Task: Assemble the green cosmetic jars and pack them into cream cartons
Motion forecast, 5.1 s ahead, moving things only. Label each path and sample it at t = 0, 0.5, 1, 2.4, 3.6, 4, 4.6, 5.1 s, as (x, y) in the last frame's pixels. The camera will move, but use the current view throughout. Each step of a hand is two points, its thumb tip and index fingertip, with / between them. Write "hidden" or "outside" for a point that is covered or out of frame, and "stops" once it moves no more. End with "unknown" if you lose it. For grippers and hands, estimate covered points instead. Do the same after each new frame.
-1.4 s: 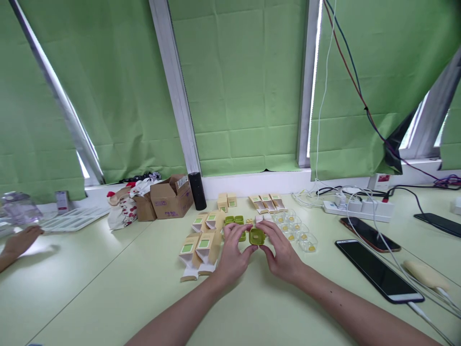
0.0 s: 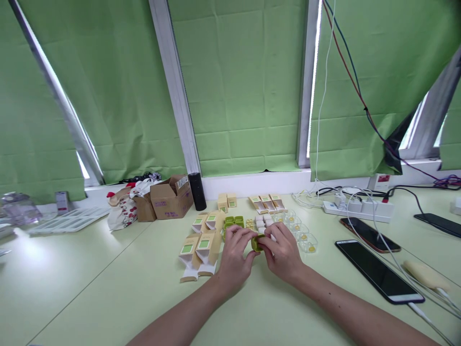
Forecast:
green square jar lid: (257, 243) (256, 242) (256, 240) (231, 230) (230, 231) (236, 223) (237, 224) (241, 235)
left hand: (255, 249)/(259, 235) (255, 248)/(258, 234) (254, 247)/(257, 232) (238, 231)/(235, 219) (237, 227)/(233, 220) (236, 222)/(234, 226) (233, 221)/(233, 232) (244, 234)/(242, 242)
right hand: (265, 240)/(258, 244) (264, 239)/(260, 246) (264, 240)/(260, 246) (264, 238)/(259, 243) (256, 236)/(254, 235) (245, 276)/(247, 277) stops

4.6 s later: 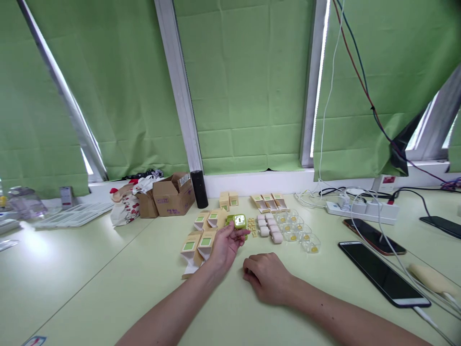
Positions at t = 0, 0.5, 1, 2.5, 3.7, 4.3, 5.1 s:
green square jar lid: (239, 222) (244, 234) (245, 245) stops
cream carton with green label: (234, 199) (234, 199) (234, 199) (234, 199) (234, 199) (239, 200) (268, 237)
left hand: (236, 219)/(235, 230) (246, 232)/(244, 240) (240, 251)/(235, 259) (234, 248)/(237, 252) (234, 199)/(231, 192) (240, 202)/(237, 196) (259, 244)/(264, 229)
right hand: (249, 277)/(250, 277) (250, 276)/(250, 278) (250, 276)/(251, 279) (251, 276)/(251, 279) (249, 275)/(251, 278) (249, 275)/(250, 277) (282, 219)/(279, 224)

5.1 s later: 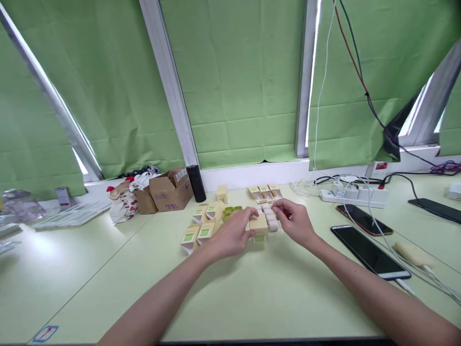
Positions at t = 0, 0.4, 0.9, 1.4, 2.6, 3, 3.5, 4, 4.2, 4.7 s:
cream carton with green label: (258, 224) (259, 242) (258, 243) (255, 243) (257, 241) (256, 234) (251, 230) stops
left hand: (253, 233)/(258, 219) (252, 243)/(255, 225) (243, 242)/(253, 230) (243, 237)/(250, 228) (260, 254)/(253, 236) (252, 245)/(250, 227) (247, 239)/(251, 230) (246, 238)/(255, 234) (247, 238)/(255, 234) (249, 240)/(255, 235)
right hand: (274, 208)/(272, 213) (273, 225)/(268, 227) (274, 246)/(261, 236) (273, 232)/(264, 226) (271, 230)/(262, 224) (274, 232)/(263, 223) (265, 238)/(259, 220) (262, 241)/(258, 222) stops

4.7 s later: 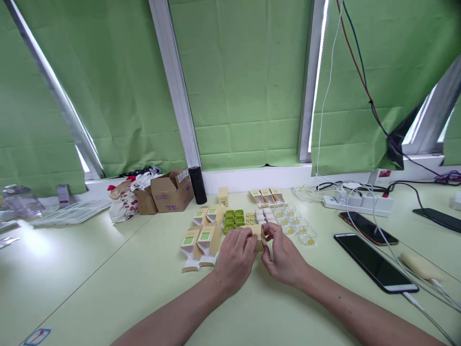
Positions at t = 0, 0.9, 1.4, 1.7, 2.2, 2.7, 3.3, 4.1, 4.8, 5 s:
cream carton with green label: (256, 237) (257, 236) (256, 235) (253, 234) (251, 233) (251, 234) (253, 236) (252, 235) (253, 234) (250, 229)
green jar lid with gold stem: hidden hidden (253, 234) (250, 232) (251, 234) (253, 234) (257, 235) (259, 233) (261, 265) (265, 248)
left hand: (252, 246)/(258, 240) (252, 247)/(253, 233) (252, 246)/(253, 221) (250, 245)/(249, 221) (248, 242)/(247, 220) (246, 246)/(249, 221) (249, 247)/(255, 224) (247, 244)/(253, 222) (248, 243)/(258, 226) (243, 238)/(252, 221)
right hand: (266, 249)/(261, 230) (278, 228)/(275, 215) (283, 231)/(268, 223) (275, 236)/(260, 231) (273, 239)/(268, 242) (268, 244)/(260, 237) (265, 237)/(260, 234) (267, 231)/(267, 234) (255, 248)/(262, 251) (260, 235)/(266, 241)

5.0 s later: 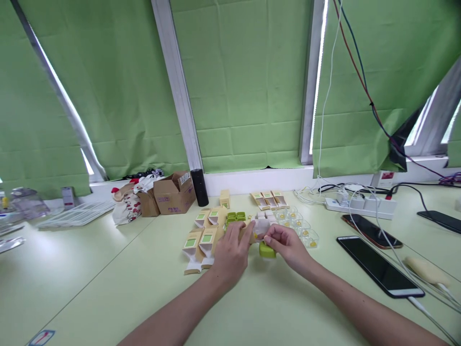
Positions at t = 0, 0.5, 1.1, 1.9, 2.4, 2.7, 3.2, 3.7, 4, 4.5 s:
cream carton with green label: (252, 231) (237, 223) (237, 222) (241, 227) (242, 229) (242, 228) (249, 218) stops
green jar lid with gold stem: (267, 250) (278, 265) (268, 239) (266, 251) stops
clear plastic jar base: (261, 229) (265, 260) stops
left hand: (245, 240)/(254, 223) (237, 231)/(236, 210) (237, 221)/(228, 210) (235, 224)/(234, 216) (236, 224)/(236, 218) (235, 222)/(236, 217) (247, 232)/(243, 217) stops
right hand: (263, 237)/(269, 243) (280, 256)/(278, 260) (267, 229)/(266, 234) (264, 244)/(263, 245) (258, 229)/(255, 226) (246, 227)/(246, 223) (255, 220)/(254, 217) (251, 226)/(255, 219) (250, 229)/(254, 220) (252, 225)/(254, 220)

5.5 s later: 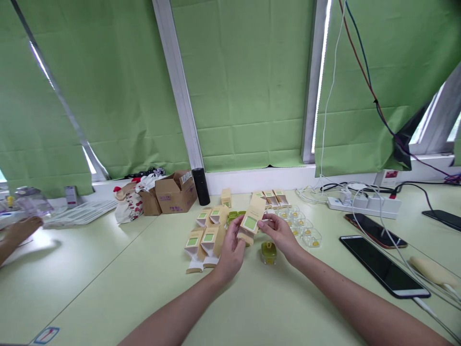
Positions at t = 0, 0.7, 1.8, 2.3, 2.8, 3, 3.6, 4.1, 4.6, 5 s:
cream carton with green label: (252, 219) (252, 220) (252, 220) (253, 224) (252, 224) (252, 225) (253, 226) (253, 225) (251, 222) (254, 230)
left hand: (248, 234)/(246, 217) (252, 232)/(245, 220) (254, 234)/(244, 219) (249, 228)/(246, 223) (245, 226)/(242, 227) (245, 227)/(241, 229) (246, 229)/(241, 231) (246, 226)/(242, 230) (241, 229)/(242, 227) (242, 235)/(241, 233)
right hand: (258, 220)/(258, 219) (258, 221)/(259, 220) (258, 219)/(255, 227) (257, 222)/(254, 217) (258, 224)/(254, 219) (258, 225)/(254, 222) (257, 227)/(255, 223) (258, 225)/(255, 220) (261, 227)/(262, 213) (267, 225)/(266, 215)

